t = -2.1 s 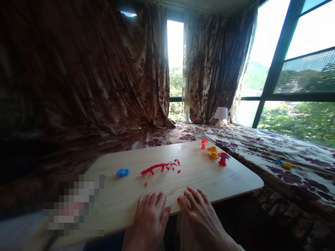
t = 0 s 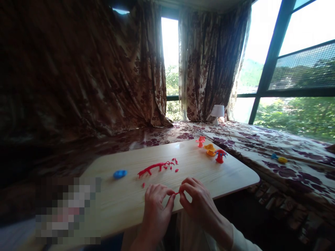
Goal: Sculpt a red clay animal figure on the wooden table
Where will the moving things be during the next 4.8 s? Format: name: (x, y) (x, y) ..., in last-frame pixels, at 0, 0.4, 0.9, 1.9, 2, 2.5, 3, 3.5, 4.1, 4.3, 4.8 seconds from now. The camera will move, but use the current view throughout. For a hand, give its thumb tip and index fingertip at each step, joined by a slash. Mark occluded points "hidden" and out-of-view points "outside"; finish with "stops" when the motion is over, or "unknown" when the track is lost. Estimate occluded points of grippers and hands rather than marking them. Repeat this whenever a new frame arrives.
small red clay piece: (177, 193) (155, 189) (134, 190) (156, 186) (156, 188) (169, 180) stops
left hand: (173, 194)/(174, 197) (153, 191)/(154, 192) (132, 193)/(131, 193) (153, 185)/(156, 186) (152, 185)/(156, 183) (168, 181)/(170, 181) (167, 186)/(169, 184) (166, 186)/(169, 187) (165, 184)/(167, 181) (167, 186)/(169, 180) (166, 185)/(168, 187)
right hand: (182, 193)/(180, 197) (185, 170)/(181, 171) (177, 159)/(177, 156) (175, 158)/(175, 154) (177, 157)/(177, 156) (170, 177)/(168, 174) (169, 185)/(169, 188) (169, 183)/(168, 186) (171, 177)/(169, 178) (168, 180)/(167, 179) (171, 178)/(170, 176)

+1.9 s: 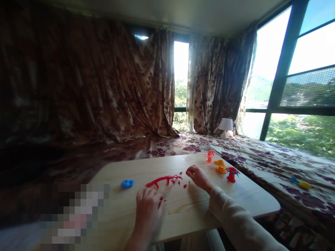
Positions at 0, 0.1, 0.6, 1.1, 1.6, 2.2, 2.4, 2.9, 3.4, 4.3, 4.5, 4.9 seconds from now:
small red clay piece: (164, 200) (165, 202) (180, 196) (179, 200) (178, 201) (179, 198) (178, 199) (179, 198) (166, 203) stops
small red clay roll: hidden hidden hidden hidden hidden hidden hidden hidden (188, 198) (189, 203) (191, 202) (189, 208)
left hand: (161, 200)/(165, 201) (161, 199)/(165, 197) (179, 197)/(180, 196) (177, 202)/(179, 200) (177, 202)/(179, 204) (175, 200)/(177, 196) (177, 202)/(179, 196) (177, 201)/(178, 203) (163, 206)/(165, 203) (157, 206)/(159, 202) stops
right hand: (184, 171)/(183, 167) (186, 171)/(186, 169) (181, 192)/(178, 189) (180, 201)/(179, 204) (180, 199)/(179, 203) (183, 193)/(180, 193) (180, 195)/(177, 194) (183, 194)/(180, 191) (189, 199)/(187, 203) (194, 205)/(187, 205) (196, 205)/(190, 209) (193, 218)/(187, 214)

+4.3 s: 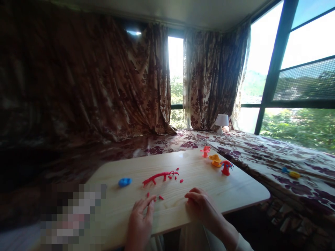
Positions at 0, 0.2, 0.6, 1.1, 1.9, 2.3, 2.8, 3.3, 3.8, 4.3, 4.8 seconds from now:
small red clay roll: (185, 197) (187, 196) (186, 202) hidden hidden hidden hidden hidden hidden hidden (192, 193)
right hand: (190, 198)/(183, 199) (191, 199)/(186, 203) (189, 211)/(184, 207) (195, 220)/(183, 207) (195, 221)/(183, 206) (198, 221)/(184, 206) (194, 224)/(179, 209) (198, 220)/(184, 205) (195, 224)/(180, 210) (196, 222)/(184, 214) (197, 194)/(187, 192)

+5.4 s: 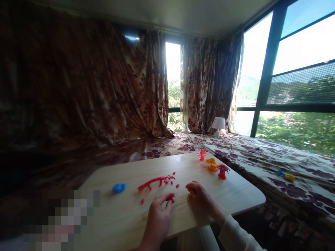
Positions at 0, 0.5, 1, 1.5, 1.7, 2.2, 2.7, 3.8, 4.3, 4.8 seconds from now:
small red clay roll: (189, 192) (191, 196) (192, 199) (187, 205) (188, 206) hidden hidden hidden hidden (189, 209)
left hand: (171, 199)/(175, 194) (177, 195)/(179, 199) (189, 210)/(193, 214) (164, 196)/(168, 193) (148, 206)/(150, 204) (149, 215)/(152, 213) (148, 217)/(151, 214) (148, 217)/(151, 215) (149, 216)/(153, 213) (169, 219)/(175, 217)
right hand: (192, 190)/(185, 190) (180, 194)/(176, 198) (192, 196)/(189, 199) (189, 205)/(185, 208) (192, 208)/(188, 214) (204, 230)/(185, 209) (207, 236)/(187, 210) (204, 235)/(186, 208) (200, 233)/(181, 203) (202, 221)/(186, 210)

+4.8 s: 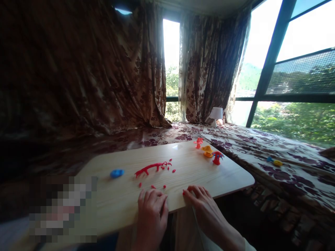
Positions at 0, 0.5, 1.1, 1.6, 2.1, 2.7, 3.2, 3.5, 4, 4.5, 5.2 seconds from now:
small red clay roll: (184, 191) (184, 195) (182, 194) (180, 192) (173, 195) (161, 178) (153, 187) (155, 184) (159, 189) (166, 191) (165, 192)
left hand: (165, 200)/(170, 198) (164, 201)/(170, 200) (164, 201)/(170, 200) (170, 197)/(174, 193) (172, 197)/(175, 196) (160, 177)/(162, 179) (149, 185)/(155, 186) (152, 185)/(155, 187) (156, 189)/(159, 191) (161, 193)/(165, 193) (161, 195)/(164, 195)
right hand: (195, 201)/(181, 192) (193, 207)/(181, 197) (192, 206)/(181, 196) (198, 207)/(178, 191) (188, 206)/(171, 195) (168, 185)/(166, 188) (178, 182)/(170, 182) (176, 177)/(171, 180) (175, 174)/(170, 177) (169, 189)/(165, 190) (173, 188)/(167, 184)

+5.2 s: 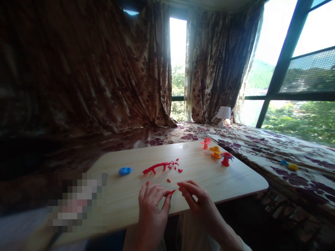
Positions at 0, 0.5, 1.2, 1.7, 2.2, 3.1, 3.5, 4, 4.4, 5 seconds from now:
small red clay roll: (173, 192) (171, 191) (167, 192) (161, 183) stops
small red clay pellet: (148, 183) (148, 183) (148, 183) hidden hidden (172, 195) (185, 188) (188, 192) (187, 192) hidden
left hand: (169, 195)/(172, 195) (168, 194)/(171, 194) (164, 194)/(167, 193) (148, 181)/(151, 177) (146, 182)/(150, 180) (171, 188)/(174, 190) (161, 192)/(163, 193) (160, 196)/(162, 195) stops
right hand: (181, 189)/(175, 184) (179, 193)/(171, 187) (181, 191)/(176, 185) (188, 186)/(183, 186) (187, 184)/(182, 185) (175, 194)/(172, 195) (188, 189)/(183, 189) (194, 195)/(186, 195) (195, 201)/(185, 191) (196, 206)/(184, 192)

